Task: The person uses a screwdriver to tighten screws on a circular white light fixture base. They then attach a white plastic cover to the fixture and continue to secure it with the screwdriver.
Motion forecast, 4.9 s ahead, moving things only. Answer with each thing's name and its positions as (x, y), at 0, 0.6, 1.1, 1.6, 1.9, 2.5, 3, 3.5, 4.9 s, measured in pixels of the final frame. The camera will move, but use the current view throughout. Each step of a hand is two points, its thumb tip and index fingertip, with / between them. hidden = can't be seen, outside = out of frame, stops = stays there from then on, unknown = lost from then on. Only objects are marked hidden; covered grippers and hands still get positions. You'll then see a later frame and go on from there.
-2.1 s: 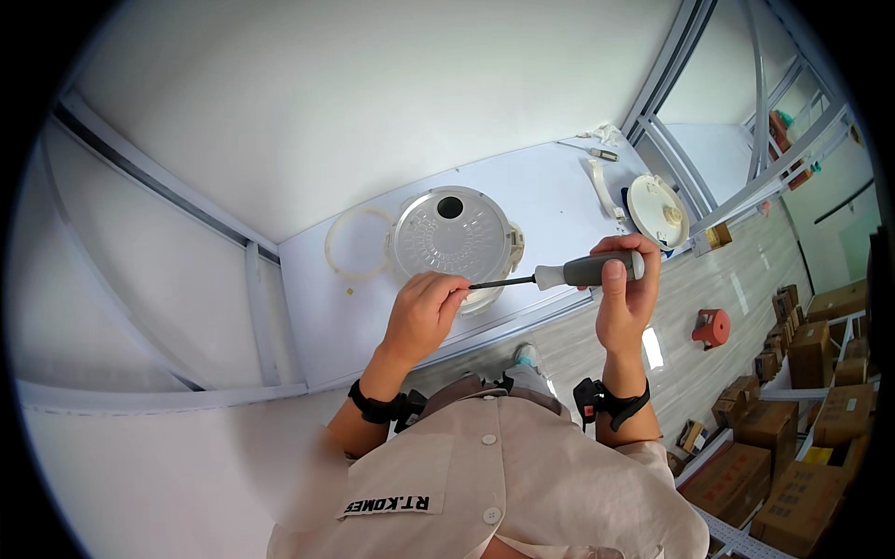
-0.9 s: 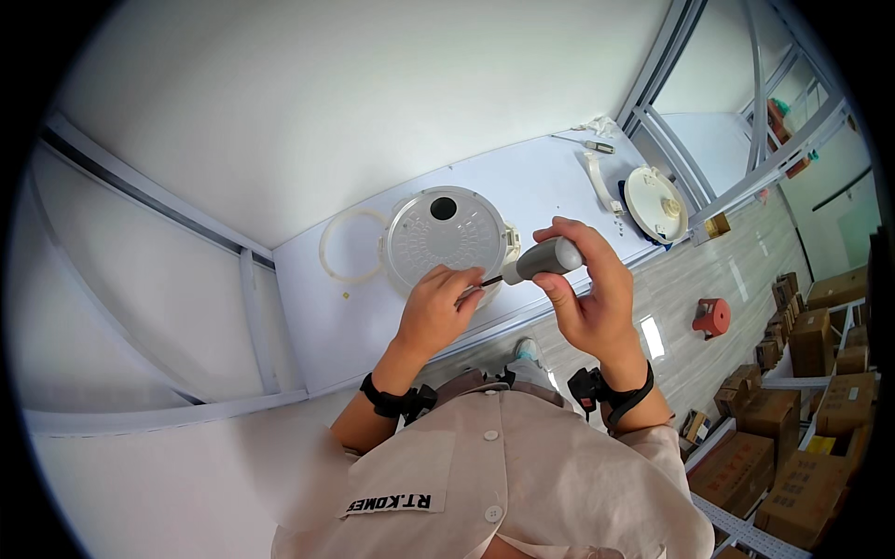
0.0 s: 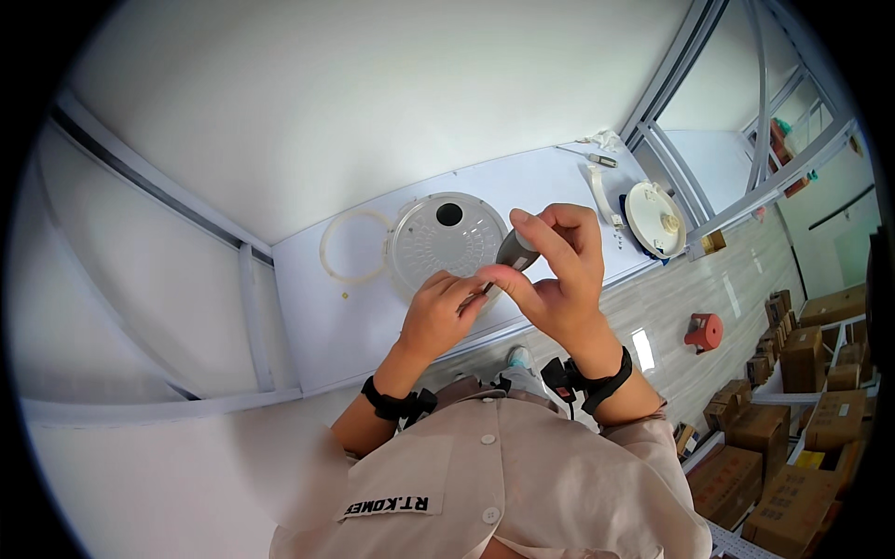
right hand: (507, 259)/(513, 206) (488, 273)/(498, 216) (490, 284)/(500, 219) (504, 266)/(512, 212) (498, 268)/(508, 204) (491, 274)/(495, 216) (500, 263)/(508, 200) (486, 285)/(499, 211) (493, 268)/(502, 215)

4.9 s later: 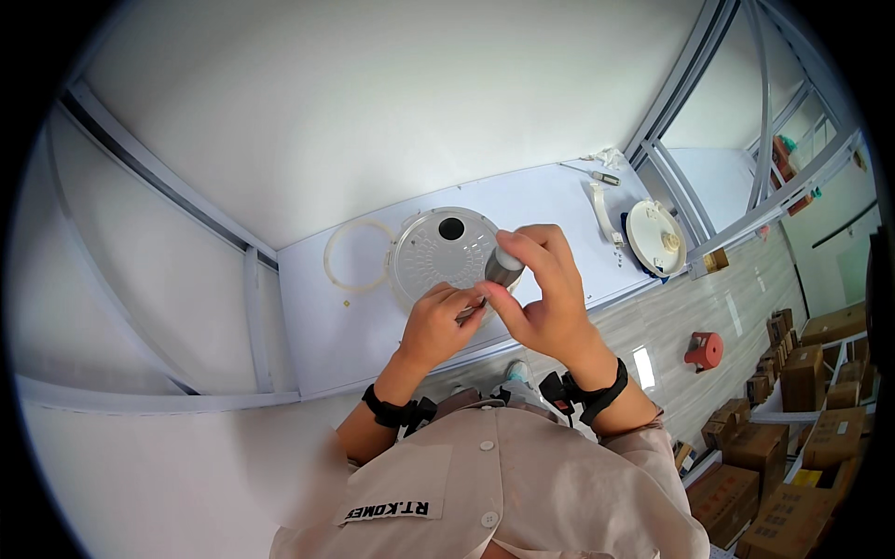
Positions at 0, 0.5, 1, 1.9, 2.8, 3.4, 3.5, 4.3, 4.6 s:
grey-handled screwdriver: (499, 274) (501, 275) (502, 268) (497, 267) (493, 314) (506, 301) (507, 298) (527, 308) (540, 307)
round white fixture base with silver plate: (450, 263) (450, 263) (450, 263) (450, 263) (450, 268) (452, 268) (452, 268) (465, 268) (468, 268)
left hand: (479, 310)/(479, 296) (481, 310)/(479, 299) (481, 309)/(480, 299) (479, 309)/(479, 294) (446, 316)/(446, 283) (437, 321)/(427, 310) (439, 323)/(428, 312) (496, 318)/(486, 311) (494, 302)/(498, 298)
right hand: (489, 283)/(497, 232) (486, 285)/(501, 233) (484, 279)/(503, 218) (488, 281)/(504, 224) (476, 325)/(478, 293) (478, 319)/(493, 291) (478, 317)/(493, 290) (513, 314)/(511, 292) (525, 314)/(522, 292)

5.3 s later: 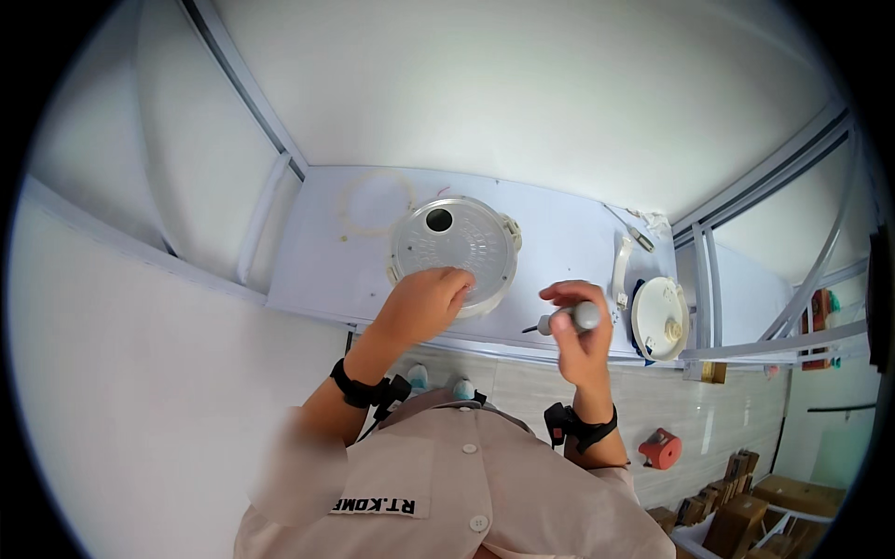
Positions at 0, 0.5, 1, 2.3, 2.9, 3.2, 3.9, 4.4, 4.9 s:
grey-handled screwdriver: (558, 321) (578, 305) (567, 293) (501, 286) (489, 280) (488, 281) (472, 281) (477, 281) (476, 289)
left hand: (465, 290)/(465, 286) (463, 301)/(466, 292) (464, 307)/(468, 299) (459, 312)/(463, 295) stops
right hand: (549, 313)/(555, 292) (635, 312)/(616, 278) (628, 285)/(605, 264) (506, 301)/(537, 238) (485, 295)/(512, 234) (483, 294)/(510, 234) (461, 299)/(477, 237) (468, 296)/(489, 235) (464, 303)/(490, 238)

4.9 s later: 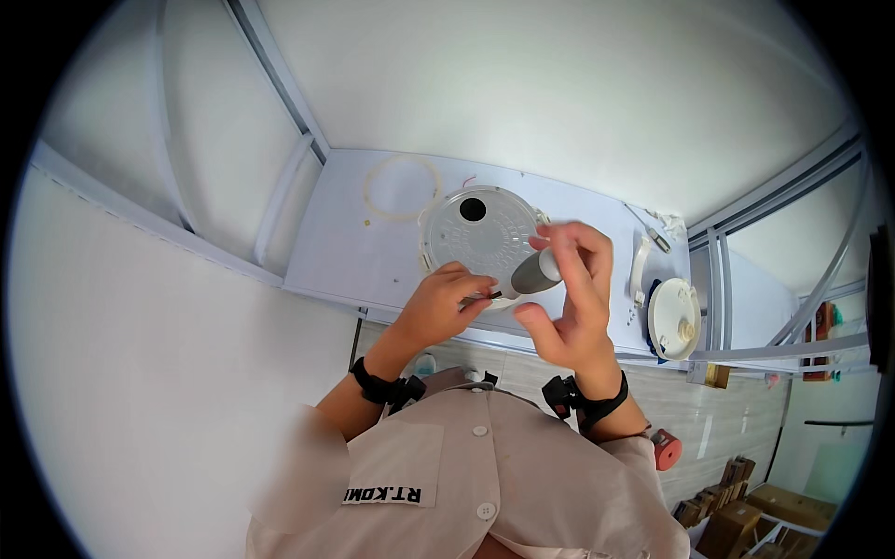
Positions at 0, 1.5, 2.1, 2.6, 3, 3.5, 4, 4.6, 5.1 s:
right hand: (510, 292)/(543, 229) (511, 290)/(543, 232) (499, 294)/(530, 226) (504, 297)/(528, 230) (501, 304)/(530, 240) (502, 309)/(525, 242) (505, 285)/(554, 238) (499, 286)/(512, 231) (494, 288)/(515, 232)

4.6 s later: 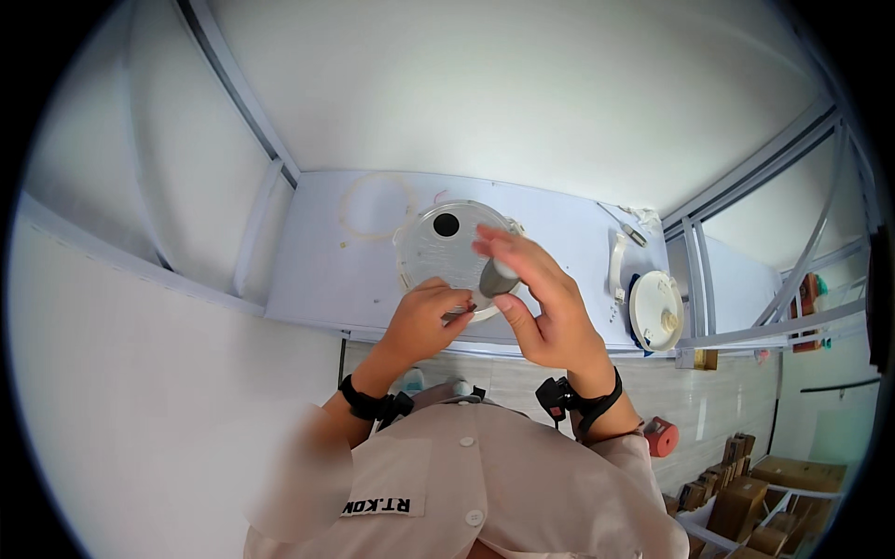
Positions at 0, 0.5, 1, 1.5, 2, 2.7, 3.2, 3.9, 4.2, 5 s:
grey-handled screwdriver: (492, 284) (496, 281) (494, 284) (489, 289) (495, 287) (495, 314) (502, 310) (534, 304) (533, 305) (538, 294)
round white fixture base with silver plate: (456, 257) (456, 257) (456, 257) (456, 257) (456, 257) (456, 257) (468, 259) (489, 261) (489, 259) (486, 254)
left hand: (466, 315)/(471, 302) (465, 314)/(470, 300) (468, 312)/(473, 300) (466, 316)/(466, 305) (467, 314)/(467, 300) (459, 312)/(456, 298) (423, 303)/(421, 281) (452, 306)/(440, 285) (467, 310)/(454, 294) (473, 280)/(470, 279)
right hand: (479, 303)/(486, 248) (474, 305)/(490, 250) (476, 290)/(491, 247) (486, 301)/(485, 254) (485, 302)/(508, 233) (472, 318)/(473, 293) (469, 318)/(489, 300) (501, 318)/(519, 289) (506, 314)/(519, 295) (513, 302)/(523, 287)

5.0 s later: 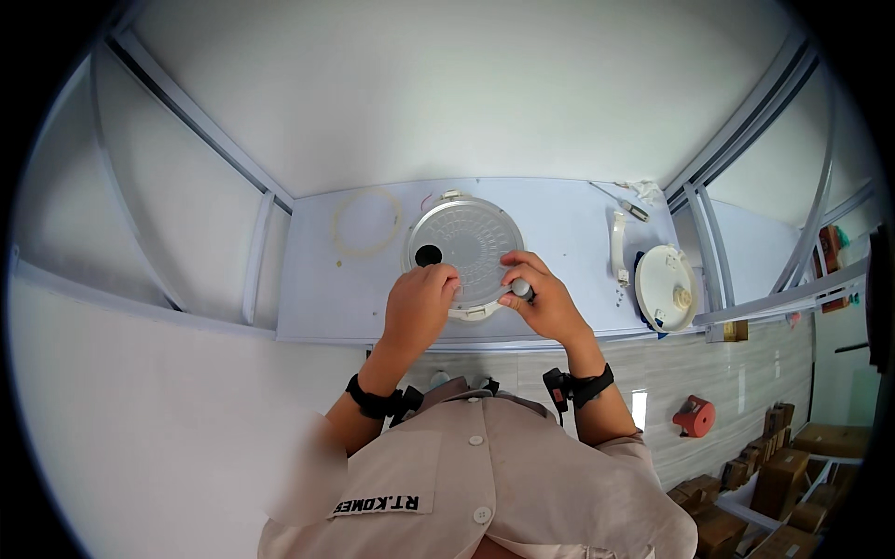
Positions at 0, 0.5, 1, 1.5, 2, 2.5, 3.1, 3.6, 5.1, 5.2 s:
grey-handled screwdriver: (523, 289) (564, 282) (553, 266) (551, 270) (543, 270) (511, 282) (485, 286) (471, 283) (446, 290) (452, 289)
left hand: (454, 284)/(451, 283) (465, 301)/(459, 295) (463, 296)/(459, 289) (463, 296)/(457, 287) (463, 299)/(460, 290) (465, 315)/(464, 295) (463, 315)/(464, 294) (463, 314)/(461, 298) stops
right hand: (499, 301)/(507, 284) (560, 290)/(583, 242) (587, 265)/(601, 228) (581, 268)/(598, 231) (569, 272)/(589, 226) (528, 296)/(546, 225) (486, 298)/(500, 247) (470, 290)/(461, 237) (433, 317)/(435, 246) (437, 312)/(439, 243)

